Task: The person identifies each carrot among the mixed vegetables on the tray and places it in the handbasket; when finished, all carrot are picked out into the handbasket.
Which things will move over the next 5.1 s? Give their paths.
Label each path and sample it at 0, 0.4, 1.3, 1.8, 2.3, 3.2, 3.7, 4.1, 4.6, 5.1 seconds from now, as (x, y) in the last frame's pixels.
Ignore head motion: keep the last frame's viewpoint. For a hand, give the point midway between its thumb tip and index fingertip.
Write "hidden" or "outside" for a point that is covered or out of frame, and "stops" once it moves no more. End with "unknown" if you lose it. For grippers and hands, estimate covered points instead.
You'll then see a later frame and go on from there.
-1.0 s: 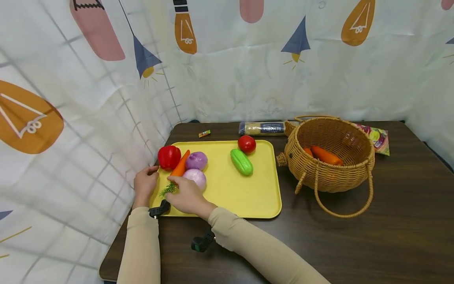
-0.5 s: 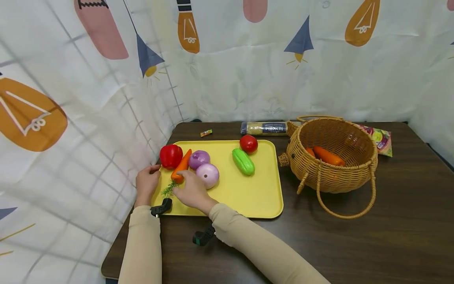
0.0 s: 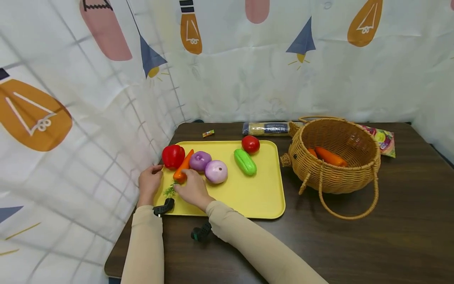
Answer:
orange carrot with green leaves: (183, 167) (184, 166) (184, 165) (192, 163) (198, 163) (197, 156) (217, 152) (234, 148) (245, 144) (268, 135)
pale purple and white onion: (216, 172) (216, 172) (216, 172) (223, 168) (228, 166) (232, 170) (228, 168) stops
darker purple onion: (200, 161) (202, 159) (204, 156) (208, 154) stops
right hand: (169, 179) (167, 174) (173, 172) (185, 168) (191, 168) (193, 159) (217, 155) (234, 151) (248, 145) (273, 135)

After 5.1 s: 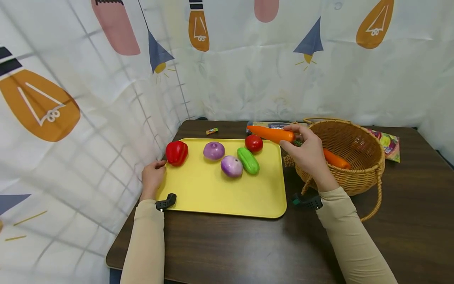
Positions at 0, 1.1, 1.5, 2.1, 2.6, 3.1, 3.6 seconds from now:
orange carrot with green leaves: (272, 135) (331, 124) (342, 128) (344, 135) (324, 153) stops
right hand: (278, 135) (342, 123) (354, 127) (354, 133) (350, 131) (346, 128) unknown

